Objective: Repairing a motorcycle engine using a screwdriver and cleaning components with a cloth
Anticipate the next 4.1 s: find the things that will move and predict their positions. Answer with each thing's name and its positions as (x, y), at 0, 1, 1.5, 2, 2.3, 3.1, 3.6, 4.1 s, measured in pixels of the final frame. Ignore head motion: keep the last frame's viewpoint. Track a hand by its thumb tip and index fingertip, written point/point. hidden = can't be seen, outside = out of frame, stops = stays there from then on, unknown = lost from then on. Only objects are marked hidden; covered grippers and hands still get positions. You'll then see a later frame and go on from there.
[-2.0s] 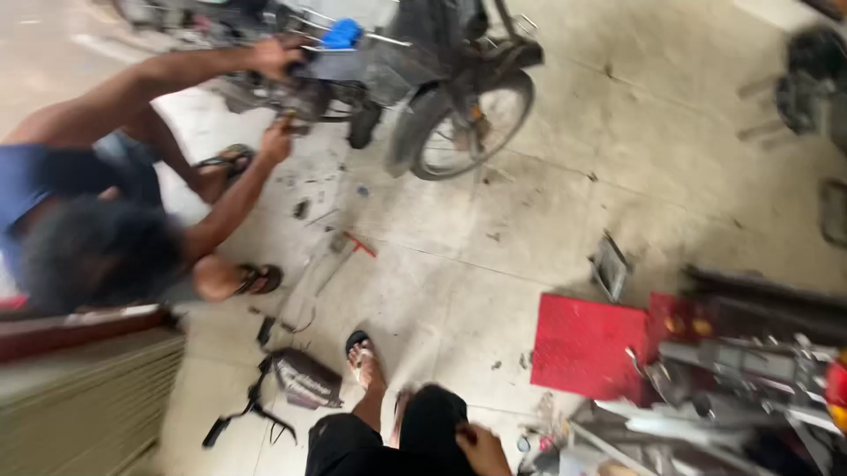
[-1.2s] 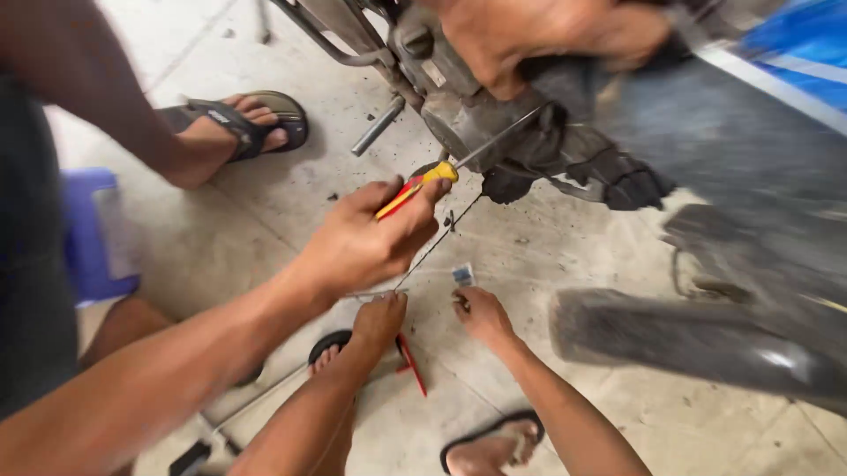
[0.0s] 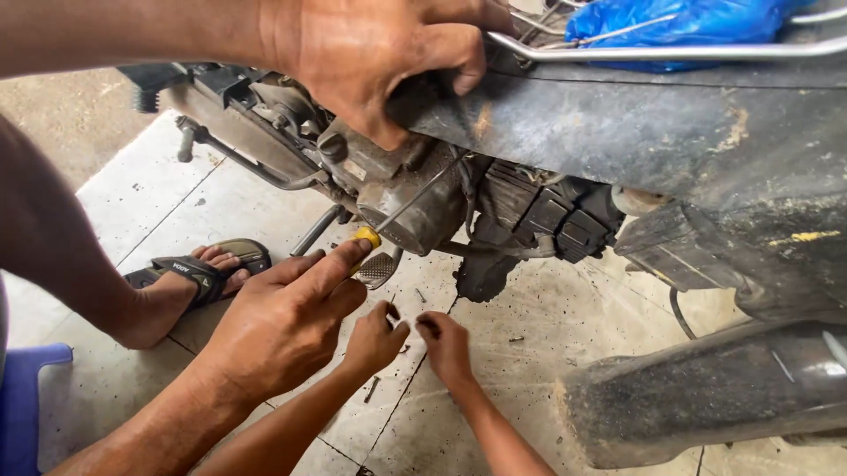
thin metal rod: hidden (511, 325) (559, 309) (604, 294) (586, 292) (591, 261) (588, 275) (582, 276)
left hand: (324, 268)/(345, 249) (298, 246)/(355, 226) (320, 236)/(368, 220) (327, 231)/(375, 219) (320, 222)/(360, 210) stops
right hand: (417, 331)/(417, 323) (502, 343)/(498, 328) unknown

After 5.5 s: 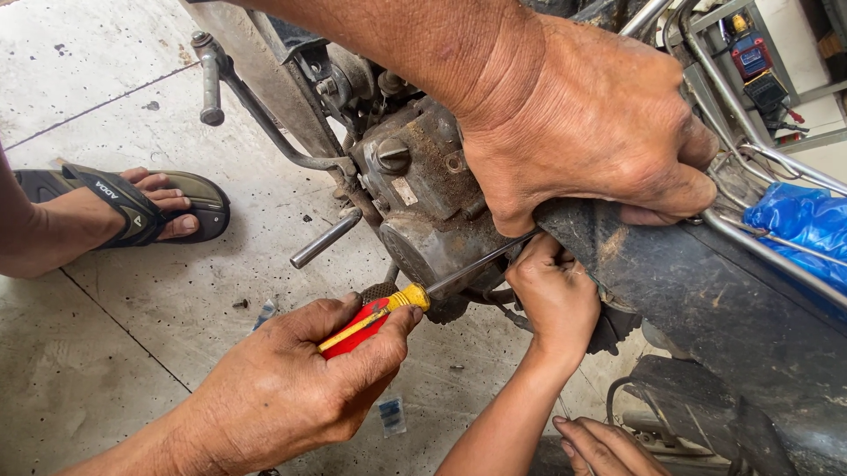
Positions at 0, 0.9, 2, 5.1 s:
right hand: (572, 453)/(560, 426) (572, 458)/(560, 434) (592, 449)/(572, 420) unknown

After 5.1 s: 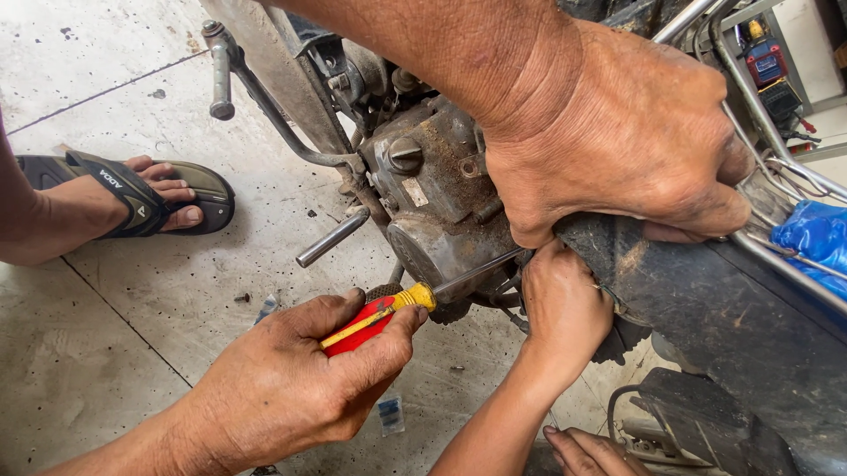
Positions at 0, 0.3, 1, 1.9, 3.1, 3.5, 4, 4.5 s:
thin metal rod: hidden (554, 420) (624, 346) hidden hidden hidden hidden hidden
left hand: (332, 293)/(396, 297) (333, 295)/(396, 299) (339, 295)/(396, 299) (335, 295)/(399, 301) (340, 290)/(400, 299) (339, 291)/(400, 302) (336, 299)/(395, 310) (333, 279)/(369, 292)

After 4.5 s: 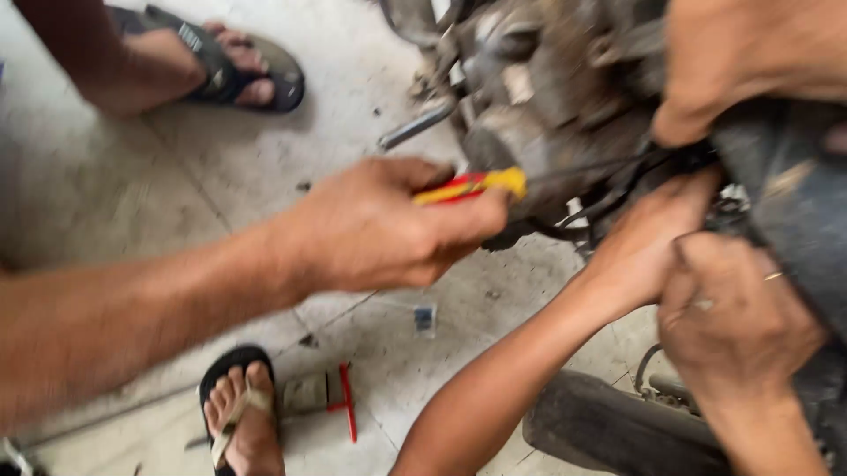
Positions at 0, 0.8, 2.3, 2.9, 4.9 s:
left hand: (431, 156)/(460, 181) (422, 127)/(450, 149) (412, 129)/(443, 153) (410, 123)/(435, 148) (644, 185)/(660, 150)
right hand: (709, 254)/(695, 248) (673, 217)/(674, 202) (669, 229)/(670, 205) (666, 224)/(673, 200) unknown

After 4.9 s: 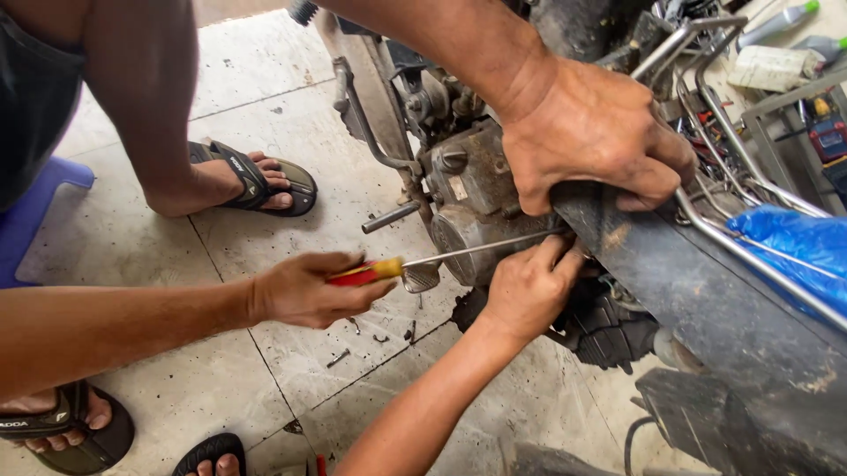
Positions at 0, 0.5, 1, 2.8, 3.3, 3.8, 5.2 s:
left hand: (575, 260)/(581, 234) (538, 292)/(533, 253) outside unknown

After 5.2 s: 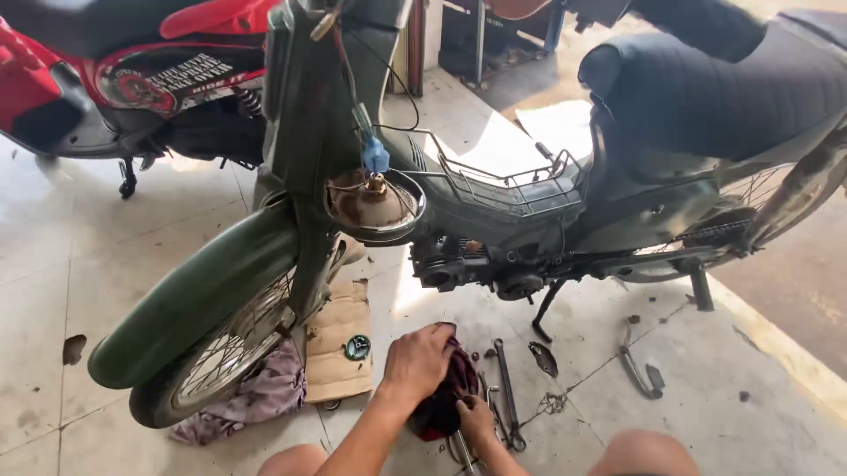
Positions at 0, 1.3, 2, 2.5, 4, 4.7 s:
thin metal rod: hidden (432, 225) (422, 225) (431, 226) (423, 207) (411, 210)
red and black cloth: (443, 394) (441, 236) (420, 210) (423, 201) (415, 206) (403, 191)
left hand: (449, 346)/(447, 337) (384, 256)/(386, 258) (401, 271)/(399, 272) (408, 220)/(399, 218) (395, 229)/(376, 223) (390, 228)/(380, 222)
right hand: (459, 402)/(462, 401) (442, 231)/(436, 232) (438, 234)/(435, 240) (440, 235)/(436, 239) (433, 220)/(428, 225) (423, 221)/(419, 223)

